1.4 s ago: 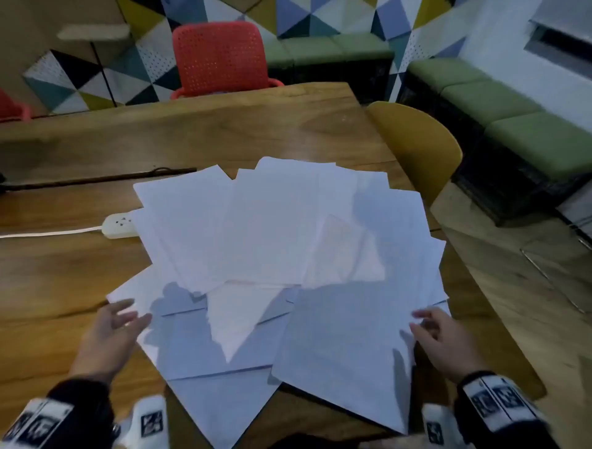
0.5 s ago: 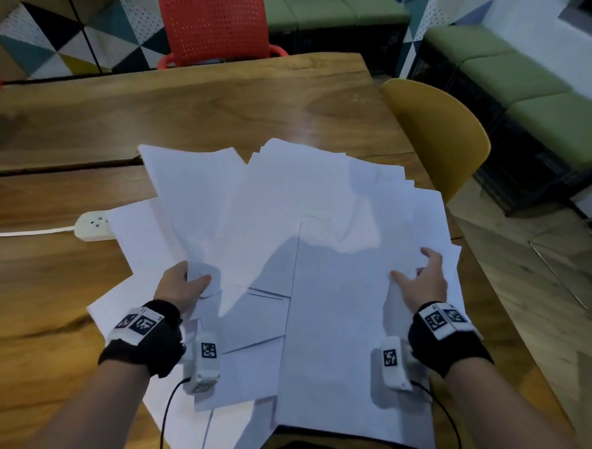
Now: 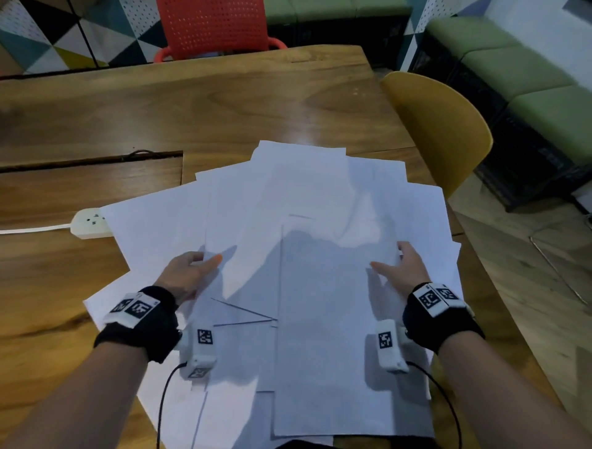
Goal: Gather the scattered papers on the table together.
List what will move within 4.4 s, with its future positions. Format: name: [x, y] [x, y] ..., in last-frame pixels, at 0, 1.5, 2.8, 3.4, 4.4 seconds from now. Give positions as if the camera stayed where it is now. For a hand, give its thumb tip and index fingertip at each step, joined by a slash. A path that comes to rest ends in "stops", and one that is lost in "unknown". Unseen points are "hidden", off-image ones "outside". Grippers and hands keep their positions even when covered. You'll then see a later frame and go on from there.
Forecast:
stack of white papers: [291, 282] [292, 276] [297, 280] [312, 277] [329, 298]
single white paper sheet: hidden hidden [203, 284] [204, 281] [266, 170]
left hand: [221, 253]/[219, 259] [216, 256]/[183, 243] [190, 242]/[152, 228] [193, 245]/[199, 245] [239, 145]/[245, 127]
right hand: [371, 263]/[386, 248] [358, 268]/[365, 252] [377, 269]/[379, 257] [384, 278]/[382, 260] [377, 274]/[382, 267]

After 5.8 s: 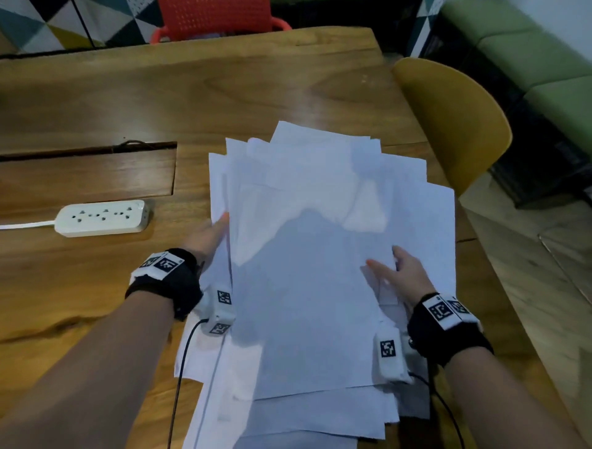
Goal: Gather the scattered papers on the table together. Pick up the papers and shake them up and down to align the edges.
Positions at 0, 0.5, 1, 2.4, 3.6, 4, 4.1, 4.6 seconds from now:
stack of white papers: [310, 278] [303, 276] [302, 275] [306, 277] [315, 223] [345, 8] outside [321, 67]
left hand: [237, 203]/[222, 222] [245, 227]/[239, 223] [247, 243]/[242, 227] [265, 256]/[265, 260] [259, 237]/[247, 243] [263, 108]/[235, 95] [264, 78]/[248, 53] [239, 209]/[238, 141]
right hand: [368, 257]/[376, 249] [380, 237]/[392, 231] [369, 238]/[368, 232] [385, 262]/[379, 258] [350, 260]/[356, 240] [410, 121]/[417, 112] [425, 95]/[434, 86] [389, 183]/[409, 160]

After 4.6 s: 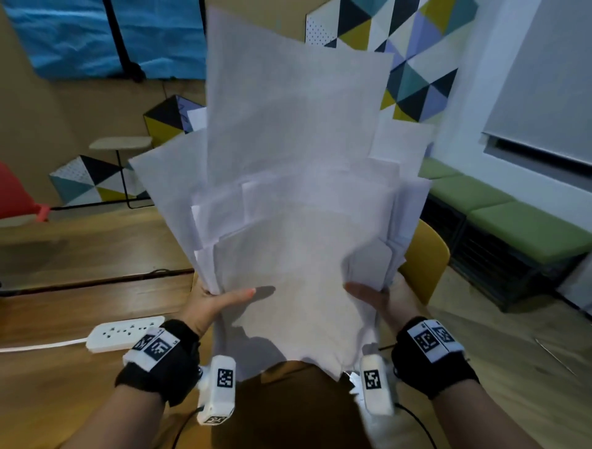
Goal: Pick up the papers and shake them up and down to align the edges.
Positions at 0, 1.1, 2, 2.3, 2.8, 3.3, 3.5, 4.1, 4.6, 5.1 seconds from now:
stack of white papers: [296, 227] [305, 250] [312, 292] [317, 282] [334, 303] [354, 332] [357, 355] [352, 362] [355, 369] [352, 361]
left hand: [254, 303]/[249, 266] [259, 295]/[249, 276] [266, 311]/[245, 275] [275, 315]/[264, 299] [289, 320]/[277, 293] [314, 347]/[298, 309] [310, 342]/[295, 304] [300, 340]/[293, 319] [304, 344]/[261, 285] [306, 313]/[304, 240]
right hand: [346, 287]/[355, 272] [346, 300]/[353, 274] [364, 302]/[379, 276] [363, 299]/[367, 287] [371, 308]/[390, 279] [397, 350]/[411, 306] [474, 301]/[476, 275] [473, 277]/[471, 263] [414, 356]/[437, 321] [410, 341]/[423, 309]

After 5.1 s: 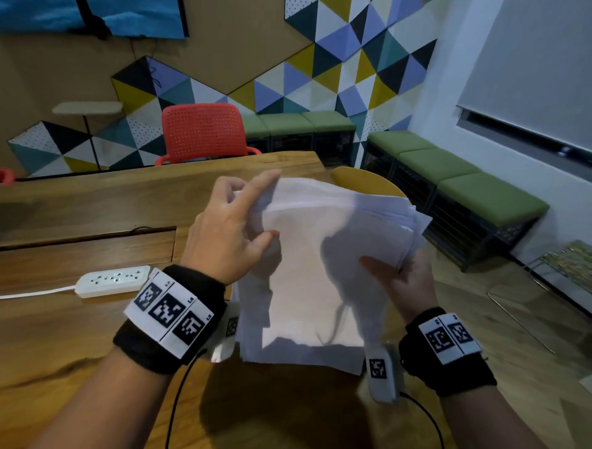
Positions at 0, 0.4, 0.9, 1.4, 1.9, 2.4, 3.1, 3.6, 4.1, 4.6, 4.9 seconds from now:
stack of white papers: [314, 270] [317, 285] [312, 240] [298, 274] [299, 273] [311, 276] [304, 275] [309, 270] [306, 269] [310, 274] [308, 266]
left hand: [276, 232]/[273, 166] [269, 227]/[249, 165] [270, 232]/[260, 226] [270, 279]/[256, 258] [266, 288]/[249, 263] [276, 278]/[257, 250] [281, 276]/[274, 243] [277, 272]/[268, 242] [274, 264]/[263, 252] [277, 279]/[269, 272] [278, 282]/[267, 264]
right hand: [363, 257]/[375, 233] [361, 259]/[362, 252] [376, 241]/[372, 225] [342, 286]/[358, 254] [337, 295]/[353, 270] [365, 246]/[441, 207] [279, 250]/[258, 199] [273, 234]/[254, 199] [357, 239]/[389, 207] [342, 278]/[350, 274] [340, 287]/[350, 284]

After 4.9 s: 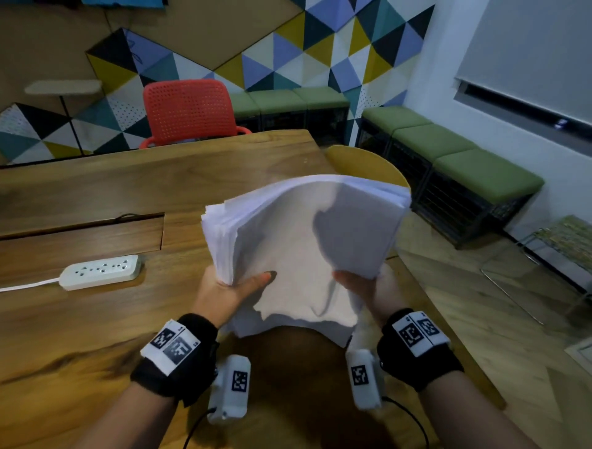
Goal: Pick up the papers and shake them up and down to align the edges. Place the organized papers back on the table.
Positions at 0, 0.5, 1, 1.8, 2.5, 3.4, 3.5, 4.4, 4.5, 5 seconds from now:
stack of white papers: [301, 252] [296, 255] [269, 214] [299, 262] [295, 287] [295, 293] [293, 293] [290, 293] [290, 295] [298, 271]
left hand: [269, 269]/[257, 252] [257, 275]/[250, 278] [243, 253]/[239, 243] [234, 267]/[229, 258] [178, 258]/[199, 257] [189, 242]/[203, 252] [190, 243]/[201, 256] [167, 240]/[184, 277] [166, 238]/[187, 273] [224, 274]/[214, 256]
right hand: [335, 273]/[346, 269] [333, 281]/[344, 287] [352, 276]/[361, 260] [372, 277]/[378, 261] [414, 241]/[401, 244] [400, 240]/[394, 252] [394, 243]/[390, 252] [366, 265]/[386, 229] [354, 291]/[380, 238] [368, 263]/[375, 251]

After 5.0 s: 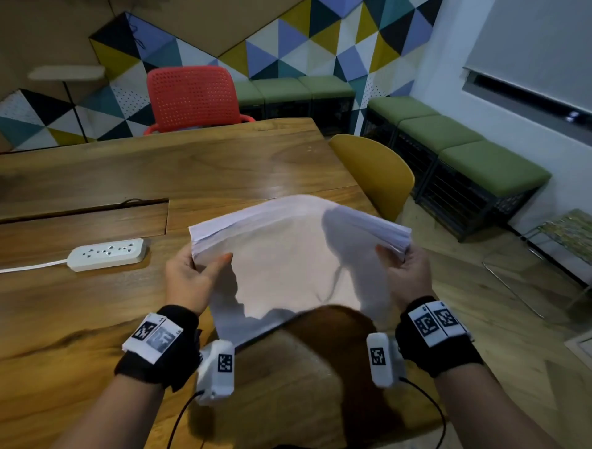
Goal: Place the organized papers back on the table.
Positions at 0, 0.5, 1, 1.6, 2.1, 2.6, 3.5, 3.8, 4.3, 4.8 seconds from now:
stack of white papers: [301, 255] [304, 257] [300, 264] [301, 262] [295, 251] [293, 262] [293, 229] [294, 227] [297, 225] [290, 231]
left hand: [228, 256]/[218, 238] [238, 269]/[234, 260] [211, 236]/[193, 231] [197, 217]/[207, 219] [233, 266]/[227, 261] [231, 288]/[225, 282] [266, 257]/[239, 206] [270, 250]/[259, 228] [260, 260]/[255, 264] [260, 284]/[249, 289]
right hand: [370, 248]/[377, 237] [371, 276]/[376, 272] [373, 261]/[424, 216] [383, 265]/[426, 222] [359, 265]/[364, 256] [351, 293]/[362, 283] [337, 246]/[339, 246] [337, 247]/[350, 244] [329, 269]/[341, 274] [324, 288]/[328, 289]

